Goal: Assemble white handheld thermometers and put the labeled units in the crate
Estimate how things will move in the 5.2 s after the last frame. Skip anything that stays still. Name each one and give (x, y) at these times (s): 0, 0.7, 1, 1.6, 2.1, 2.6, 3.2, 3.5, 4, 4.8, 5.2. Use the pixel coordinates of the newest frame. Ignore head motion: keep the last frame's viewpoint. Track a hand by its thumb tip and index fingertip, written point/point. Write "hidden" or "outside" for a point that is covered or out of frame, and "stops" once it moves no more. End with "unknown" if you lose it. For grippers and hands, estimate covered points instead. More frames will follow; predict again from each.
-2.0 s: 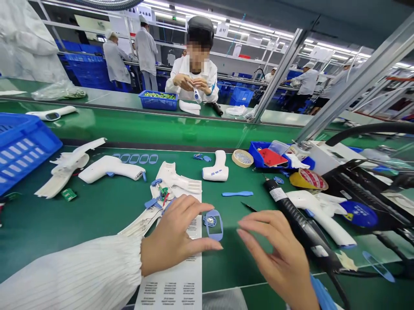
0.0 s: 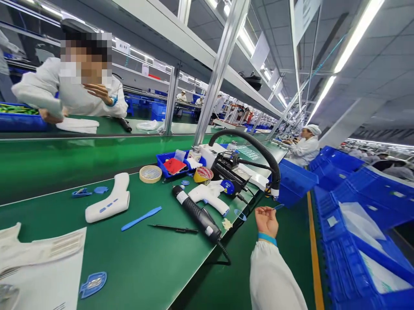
blue display bezel: (277, 208) (204, 227) (142, 244) (17, 281) outside outside outside outside outside outside outside

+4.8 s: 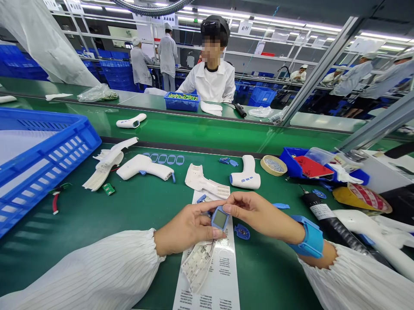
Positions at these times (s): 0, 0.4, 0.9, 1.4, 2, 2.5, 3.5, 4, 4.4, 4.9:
blue display bezel: (220, 219) (219, 217) (219, 217) (219, 215) (220, 217) (221, 220) (223, 224) (225, 225) (222, 220) (222, 219)
thermometer half with display and electronics: (205, 243) (205, 243) (211, 241) (213, 240) (212, 242) (212, 244) (213, 248) (214, 249) (215, 247) (216, 246)
left hand: (227, 235)/(228, 201) (226, 234)/(227, 203) (218, 207)/(226, 203) (216, 202)/(224, 198) (217, 205)/(224, 201) (218, 207)/(226, 201) (222, 213)/(231, 205) (221, 213)/(230, 209) (219, 209)/(226, 207) (218, 208)/(225, 204)
right hand: (222, 206)/(228, 214) (224, 203)/(225, 212) (227, 218)/(221, 204) (227, 215)/(222, 200) (220, 230)/(219, 204) (223, 231)/(219, 208) (228, 237)/(224, 211) (230, 237)/(224, 210) (226, 232)/(223, 208) (225, 230)/(222, 206)

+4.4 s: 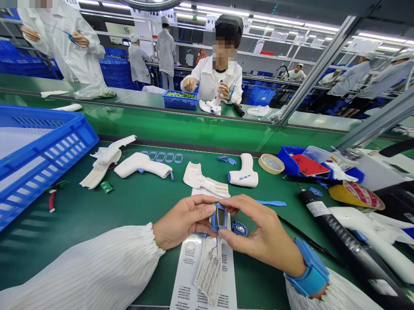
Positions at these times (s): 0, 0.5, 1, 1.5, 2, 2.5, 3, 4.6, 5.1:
blue display bezel: (220, 217) (220, 216) (220, 216) (220, 215) (219, 215) (218, 215) (219, 213) (214, 206) (216, 206)
thermometer half with display and electronics: (212, 243) (214, 242) (215, 242) (215, 242) (216, 243) (216, 242) (216, 239) (218, 222) (216, 208)
left hand: (217, 206)/(224, 204) (216, 205)/(223, 202) (216, 204)/(222, 201) (217, 205)/(224, 201) (217, 206)/(226, 195) (217, 206)/(226, 196) (216, 205)/(224, 195) (209, 195)/(214, 184) (209, 213)/(221, 193)
right hand: (224, 228)/(220, 205) (223, 226)/(220, 203) (222, 226)/(219, 203) (220, 228)/(218, 204) (219, 227)/(219, 204) (220, 226)/(219, 203) (230, 201)/(222, 203) (211, 223)/(219, 200) unknown

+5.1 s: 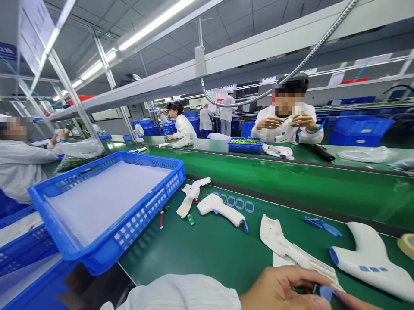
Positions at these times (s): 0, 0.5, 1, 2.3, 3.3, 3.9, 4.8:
blue display bezel: (334, 300) (339, 309) outside outside outside (338, 307) (324, 283)
thermometer half with display and electronics: (336, 305) outside outside outside outside outside outside
left hand: (334, 306)/(333, 281) outside/(344, 296) (339, 309)/(339, 291) outside/(341, 294) (321, 284)/(334, 286) (318, 280)/(334, 284) (326, 281)/(343, 289)

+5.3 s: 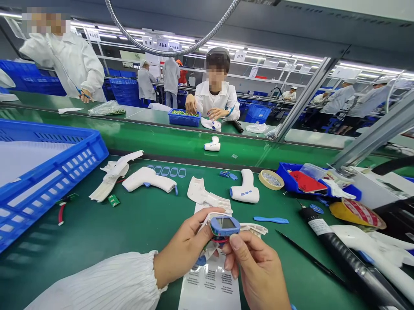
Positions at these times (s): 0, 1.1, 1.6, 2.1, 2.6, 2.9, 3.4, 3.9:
blue display bezel: (224, 226) (215, 222) (215, 221) (215, 220) (219, 221) (218, 220) (216, 216) (223, 230)
thermometer half with display and electronics: (223, 236) (222, 237) (215, 242) (211, 239) (212, 241) (211, 240) (217, 227) (224, 233)
left hand: (219, 218)/(226, 213) (221, 223)/(223, 220) (220, 216)/(225, 227) (217, 210)/(219, 224) (218, 213)/(220, 230) (217, 210)/(219, 229) (216, 214)/(218, 217) (227, 240)/(224, 221)
right hand: (230, 235)/(225, 246) (231, 246)/(225, 246) (235, 236)/(227, 237) (229, 233)/(225, 240) (231, 236)/(229, 244) (234, 238)/(224, 234) (230, 248)/(222, 236) (228, 241)/(221, 256)

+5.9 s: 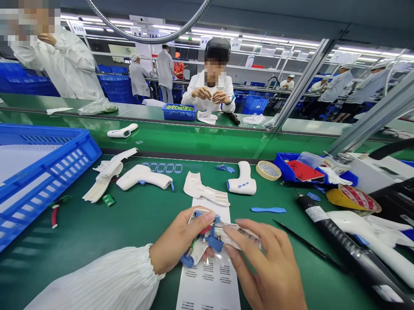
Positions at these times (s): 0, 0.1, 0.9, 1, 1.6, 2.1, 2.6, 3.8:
blue display bezel: (207, 216) (208, 216) (195, 206) (196, 208) (201, 204) (210, 212) (215, 217) hidden
thermometer half with display and electronics: (208, 238) (208, 237) (204, 228) (205, 228) (207, 222) (219, 226) (221, 227) (218, 225)
white thermometer shell half: (202, 189) (202, 189) (202, 189) (202, 189) (242, 192) (212, 238) (219, 238) (221, 230)
left hand: (214, 210)/(215, 223) (214, 210)/(217, 223) (202, 218)/(205, 216) (202, 219)/(202, 214) (202, 209)/(210, 206) (199, 204)/(212, 209) (214, 238)/(218, 214) (193, 220)/(196, 202)
right hand: (233, 248)/(225, 232) (227, 246)/(222, 228) (253, 221)/(247, 205) (240, 205)/(233, 193) (272, 217)/(253, 208) (248, 245)/(229, 241) (248, 249)/(242, 247) (233, 258)/(226, 221)

